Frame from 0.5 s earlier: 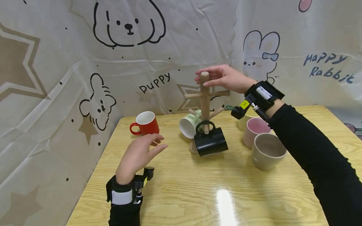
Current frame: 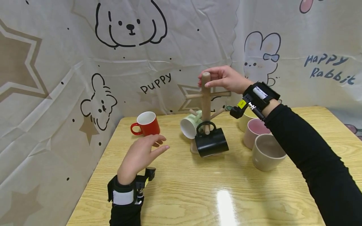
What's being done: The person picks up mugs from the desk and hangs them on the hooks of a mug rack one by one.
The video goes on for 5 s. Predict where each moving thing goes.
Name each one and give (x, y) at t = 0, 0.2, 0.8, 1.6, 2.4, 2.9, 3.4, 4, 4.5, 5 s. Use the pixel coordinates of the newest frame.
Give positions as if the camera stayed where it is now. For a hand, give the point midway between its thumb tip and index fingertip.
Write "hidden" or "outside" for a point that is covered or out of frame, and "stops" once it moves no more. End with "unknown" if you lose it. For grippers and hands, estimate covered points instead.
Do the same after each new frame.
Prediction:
black mug: (212, 142) (212, 142) (204, 140) (190, 133) (187, 131) (191, 128) stops
pale green ribbed mug: (191, 125) (191, 125) (199, 117) (218, 126) (219, 129) (222, 127) stops
right hand: (197, 84) (197, 84) (199, 80) (198, 82) (198, 81) (198, 74) (221, 83) (246, 115) (256, 112) (253, 114)

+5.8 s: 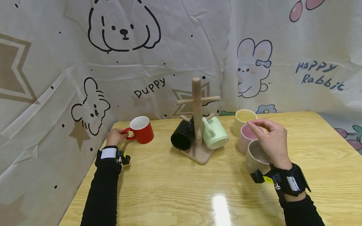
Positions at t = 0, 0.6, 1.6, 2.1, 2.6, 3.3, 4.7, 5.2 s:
red mug: (141, 129) (148, 127) (148, 140) (180, 152) (210, 151) (218, 155) (217, 150) (214, 150)
left hand: (128, 133) (134, 125) (129, 136) (157, 144) (183, 143) (192, 148) (174, 136) (156, 129)
right hand: (242, 123) (241, 123) (238, 124) (238, 124) (239, 123) (236, 123) (212, 139) (212, 142)

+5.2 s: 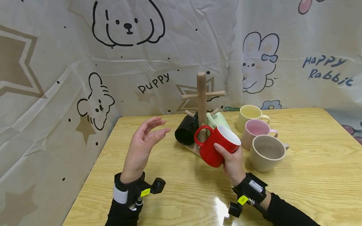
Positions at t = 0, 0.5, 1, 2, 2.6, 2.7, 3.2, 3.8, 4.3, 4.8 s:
red mug: (218, 146) (216, 145) (215, 145) (213, 143) (211, 143) (212, 143) (208, 143) (205, 142) stops
left hand: (161, 125) (158, 125) (160, 126) (159, 125) (161, 126) (161, 126) (163, 127) (163, 127) (156, 125) (168, 141)
right hand: (216, 137) (214, 137) (213, 137) (213, 139) (212, 140) (212, 140) (210, 141) (218, 135) (234, 122) (225, 135)

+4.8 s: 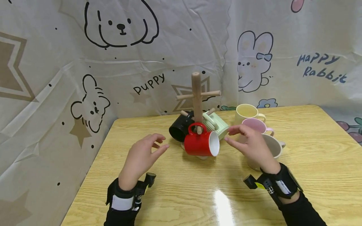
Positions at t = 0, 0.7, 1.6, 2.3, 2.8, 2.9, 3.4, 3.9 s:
large beige mug: (271, 148) (271, 148) (271, 148) (259, 149) (247, 131) (241, 129) (203, 128) (189, 133)
left hand: (164, 142) (165, 151) (167, 154) (165, 153) stops
right hand: (221, 135) (246, 135) (270, 143) (274, 140) (268, 128) (262, 126) (229, 123) (214, 126)

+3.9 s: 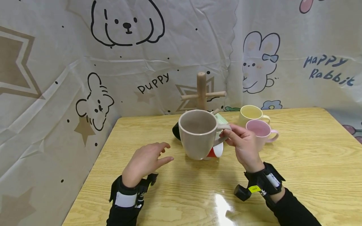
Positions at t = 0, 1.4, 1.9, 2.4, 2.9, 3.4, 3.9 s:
large beige mug: (198, 134) (189, 152) (189, 151) (165, 119) (167, 111) (179, 113) (184, 113)
left hand: (168, 151) (183, 137) (182, 137) (152, 111) (156, 103) (168, 105) (171, 106)
right hand: (219, 127) (209, 138) (211, 135) (223, 127) (217, 131) (217, 132) (214, 134)

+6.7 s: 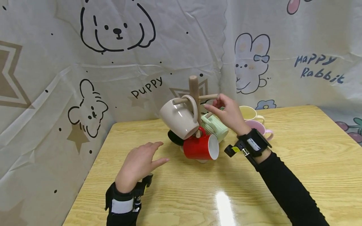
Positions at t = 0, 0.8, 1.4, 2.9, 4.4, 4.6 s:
red mug: (200, 147) (198, 148) (187, 147) stops
large beige mug: (179, 117) (179, 114) (179, 108) stops
pink mug: (257, 129) (257, 129) (257, 129) (257, 129) (251, 136) (252, 136)
black mug: (175, 137) (176, 135) hidden (205, 120) stops
pale green ribbed mug: (215, 127) (214, 132) (211, 145) stops
right hand: (204, 107) (198, 103) (194, 105) (259, 116) (260, 133) (260, 132)

